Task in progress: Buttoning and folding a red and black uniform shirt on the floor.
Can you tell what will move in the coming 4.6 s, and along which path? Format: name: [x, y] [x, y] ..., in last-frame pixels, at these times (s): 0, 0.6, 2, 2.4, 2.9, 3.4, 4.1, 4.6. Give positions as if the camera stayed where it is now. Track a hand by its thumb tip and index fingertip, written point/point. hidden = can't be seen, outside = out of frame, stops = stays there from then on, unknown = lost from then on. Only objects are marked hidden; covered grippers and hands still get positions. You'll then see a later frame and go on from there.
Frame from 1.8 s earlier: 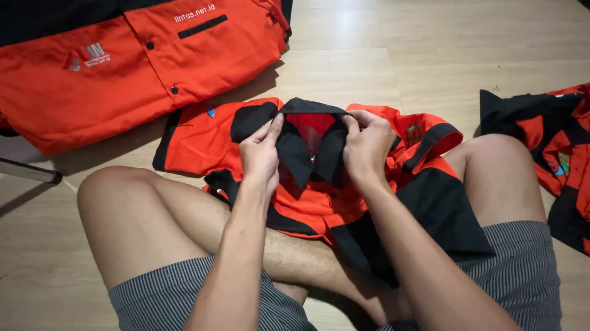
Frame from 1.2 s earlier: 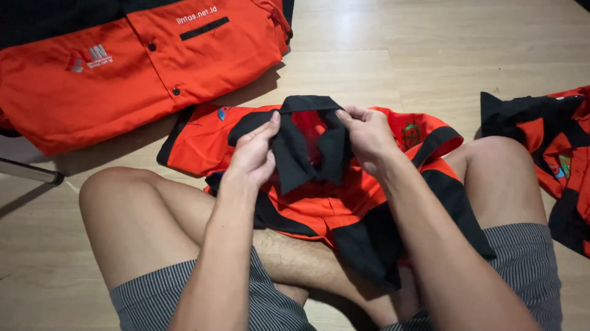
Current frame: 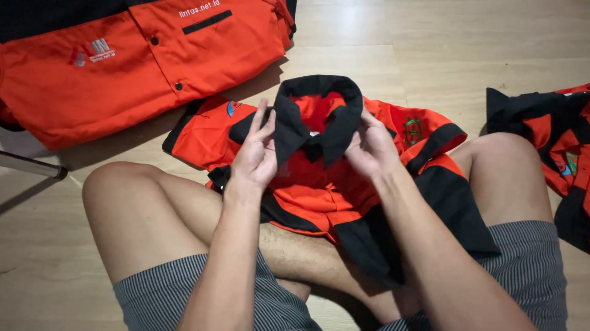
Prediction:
red and black uniform shirt: [324, 184] [323, 184] [321, 181] [320, 179] [320, 170] [324, 155] [324, 170] [322, 166]
left hand: [274, 118]/[269, 103] [298, 134]/[287, 133] [282, 124]/[249, 101] [275, 107]/[280, 94] [250, 140]/[240, 122] [271, 115]/[250, 87] [321, 148]/[314, 115] [308, 142]/[304, 142]
right hand: [356, 106]/[348, 102] [316, 128]/[334, 129] [347, 121]/[354, 122] [336, 121]/[337, 134] [368, 134]/[385, 123] [373, 111]/[372, 94] [321, 142]/[335, 110] [324, 156]/[340, 142]

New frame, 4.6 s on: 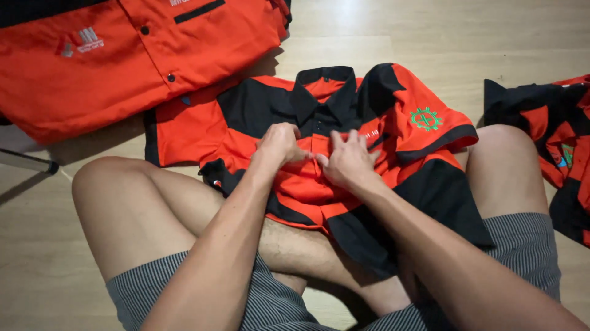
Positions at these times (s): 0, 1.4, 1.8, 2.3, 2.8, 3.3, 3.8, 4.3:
red and black uniform shirt: [319, 164] [318, 157] [319, 158] [316, 158] [343, 53] [315, 124] [317, 135] [318, 137]
left hand: [303, 140]/[300, 140] [246, 138]/[236, 159] [243, 144]/[237, 150] [234, 132]/[222, 146] [176, 61]/[166, 48] [215, 132]/[204, 133] [202, 146]/[170, 131] [244, 133]/[207, 118]
right hand: [320, 154]/[337, 139] [409, 130]/[418, 131] [394, 128]/[390, 140] [412, 160]/[419, 151] [513, 58]/[504, 40] [408, 138]/[430, 136] [402, 149]/[450, 115] [363, 138]/[400, 110]

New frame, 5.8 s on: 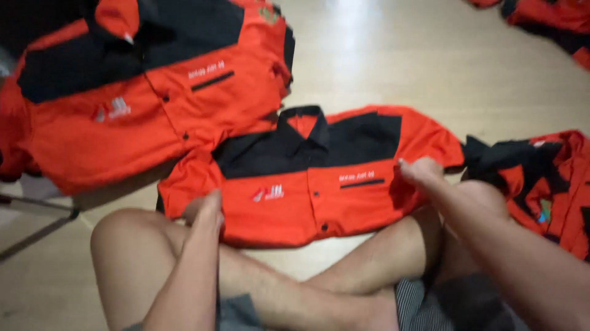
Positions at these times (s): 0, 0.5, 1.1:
left hand: [216, 186]/[210, 199] [228, 158]/[228, 175] [232, 172]/[243, 184]
right hand: [398, 157]/[421, 166] [390, 154]/[416, 167] [381, 157]/[380, 170]

